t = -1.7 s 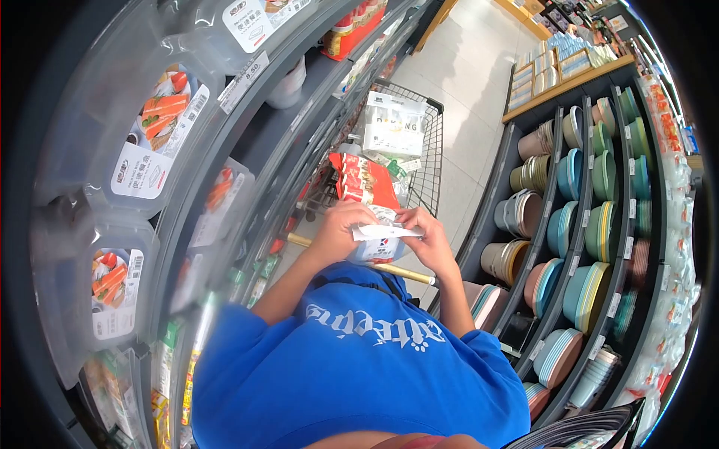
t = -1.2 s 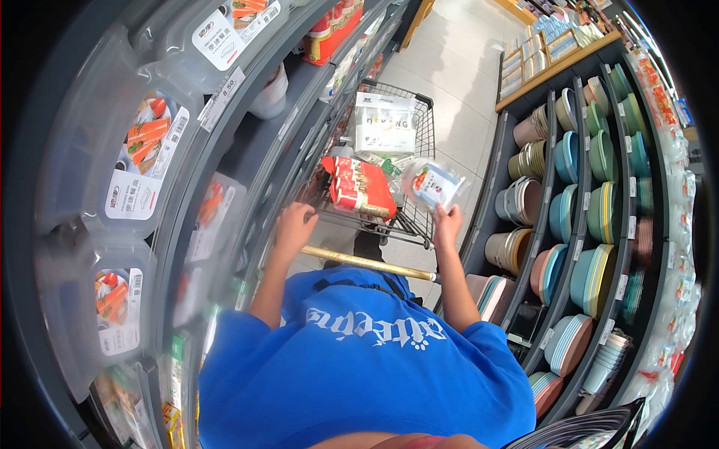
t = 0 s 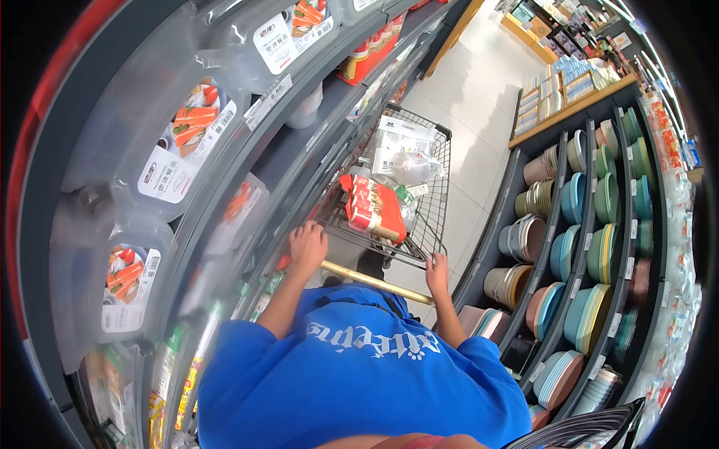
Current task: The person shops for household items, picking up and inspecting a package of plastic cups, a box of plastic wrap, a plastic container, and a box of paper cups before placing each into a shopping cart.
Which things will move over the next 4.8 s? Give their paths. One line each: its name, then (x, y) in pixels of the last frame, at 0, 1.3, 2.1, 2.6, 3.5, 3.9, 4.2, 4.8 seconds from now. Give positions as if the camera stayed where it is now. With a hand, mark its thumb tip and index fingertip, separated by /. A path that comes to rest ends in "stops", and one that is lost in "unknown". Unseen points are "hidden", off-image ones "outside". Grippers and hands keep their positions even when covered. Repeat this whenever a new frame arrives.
black wire shopping cart: (391, 200) (403, 187) (433, 156) (433, 156) (448, 111) (456, 89) (457, 83) (464, 76)
left hand: (325, 236)/(320, 231) (339, 230)/(337, 229) (507, 262)/(570, 158) (532, 82)/(547, 63) (394, 129)/(384, 124) (402, 108)/(397, 99) (401, 100)/(402, 91) (410, 90)/(411, 83)
right hand: (428, 260)/(433, 255) (455, 285)/(457, 279) (615, 307)/(616, 249) (654, 250)/(647, 226) (490, 187)/(491, 191) (497, 166)/(496, 170) (500, 160)/(499, 163) (504, 153)/(504, 154)

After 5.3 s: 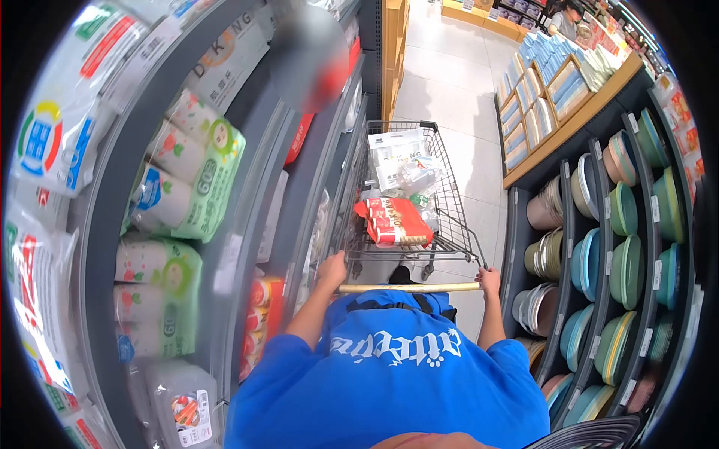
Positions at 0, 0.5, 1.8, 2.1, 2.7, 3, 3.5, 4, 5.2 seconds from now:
black wire shopping cart: (407, 202) (418, 176) (414, 166) (417, 167) (456, 180) stops
large clear pack of plastic cups with white label: hidden (358, 104) (361, 93) (381, 97) (443, 105) (431, 123) (471, 67) (464, 69) (462, 73)
left hand: (340, 265)/(341, 258) (355, 238)/(354, 233) (343, 108)/(337, 116) (388, 121)/(384, 118) (375, 83)/(393, 82) (401, 77)/(414, 79) (439, 84)/(420, 73) (435, 83)/(421, 74) (437, 91)/(421, 76)
right hand: (479, 269)/(481, 272) (486, 239)/(488, 242) (479, 218)/(482, 224) (477, 219)/(481, 225) (442, 138)/(422, 145) (452, 141)/(434, 142) (513, 116)/(504, 111) (511, 113)/(497, 110) (510, 118)/(496, 113)

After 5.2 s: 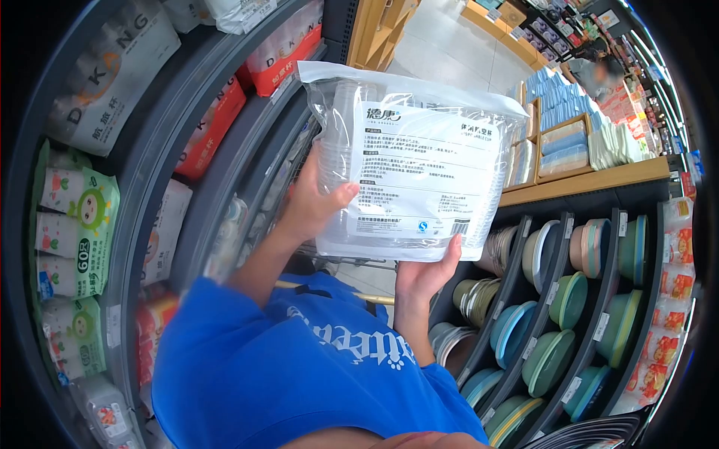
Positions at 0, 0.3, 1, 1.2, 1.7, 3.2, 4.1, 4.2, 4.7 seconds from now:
black wire shopping cart: (362, 267) (362, 267) (362, 267) (362, 267) (362, 267) (321, 240) (270, 343) (270, 355) (268, 390)
large clear pack of plastic cups with white label: (410, 166) (412, 167) (409, 167) (407, 165) (430, 174) (384, 216) stops
left hand: (355, 185)/(348, 137) (355, 189)/(347, 136) (352, 192)/(345, 136) (352, 191)/(343, 135) (348, 185)/(334, 163) (296, 279)/(295, 263) (242, 361)/(235, 346) (241, 367)/(233, 353) (229, 388)/(225, 381)

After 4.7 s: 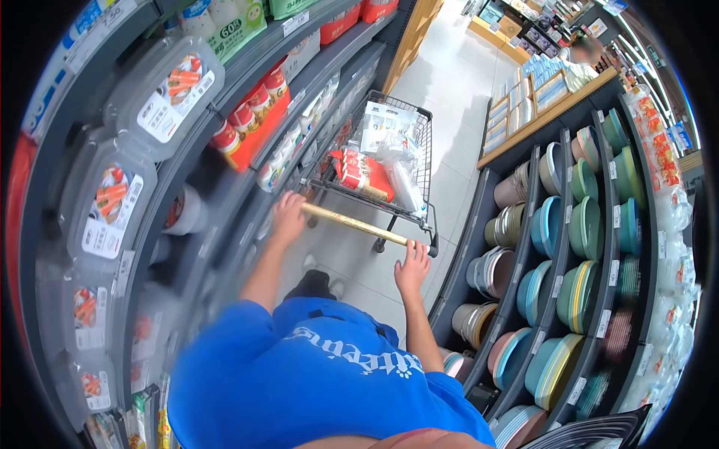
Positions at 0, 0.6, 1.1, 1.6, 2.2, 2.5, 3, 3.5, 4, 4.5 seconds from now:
black wire shopping cart: (380, 166) (350, 218) (316, 282) (289, 330) (267, 381) (255, 403) (239, 432) stops
long yellow box of plastic wrap: hidden hidden hidden hidden (173, 447) (173, 447) (173, 447) (173, 447) (171, 446) outside
left hand: (303, 218)/(305, 200) (267, 272)/(270, 258) (239, 332)/(235, 318) (221, 375)/(216, 365) (219, 422)/(213, 416) (216, 444)/(210, 434) outside outside outside outside
right hand: (400, 263)/(412, 240) (387, 305)/(394, 298) (352, 364)/(366, 357) (320, 405)/(335, 397) (296, 442)/(304, 434) outside/(270, 443) outside outside outside outside

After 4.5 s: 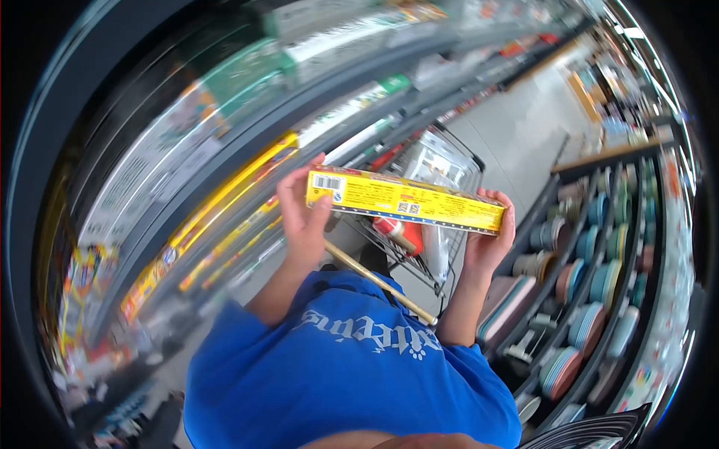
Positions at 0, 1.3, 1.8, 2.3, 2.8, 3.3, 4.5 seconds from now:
long yellow box of plastic wrap: (404, 201) (381, 237) (379, 227) (407, 230) (410, 233) stops
left hand: (329, 197)/(309, 168) (402, 208)/(401, 189) (366, 177)/(372, 158) (374, 180)/(383, 157) (378, 177)/(392, 155) (379, 176)/(392, 153) (390, 187)/(392, 160)
right hand: (512, 209)/(500, 193) (435, 281)/(441, 239) (492, 267)/(501, 244) (532, 258)/(531, 244) (537, 264)/(535, 250) (536, 261)/(538, 249) (534, 264)/(525, 250)

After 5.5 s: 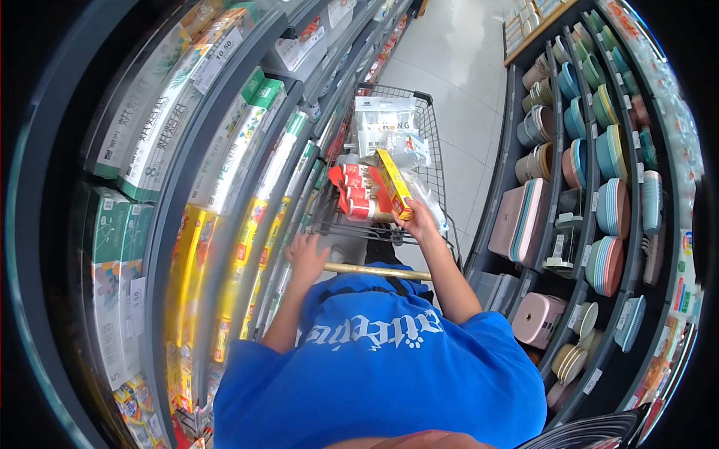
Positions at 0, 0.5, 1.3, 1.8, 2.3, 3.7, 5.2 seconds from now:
black wire shopping cart: (382, 174) (380, 178) (403, 140) (416, 116) (424, 99) (440, 43) outside
long yellow box of plastic wrap: (393, 183) (368, 146) (368, 146) (368, 146) (368, 146) (368, 146) hidden
left hand: (327, 251)/(315, 235) (326, 246)/(322, 242) (334, 200)/(325, 198) (350, 186)/(342, 184) (344, 154)/(338, 157) outside outside
right hand: (407, 197)/(404, 194) (379, 208)/(376, 205) (423, 247)/(425, 224) (442, 233)/(442, 230) (446, 204)/(445, 202) (463, 134)/(471, 135) (497, 4)/(481, 8)

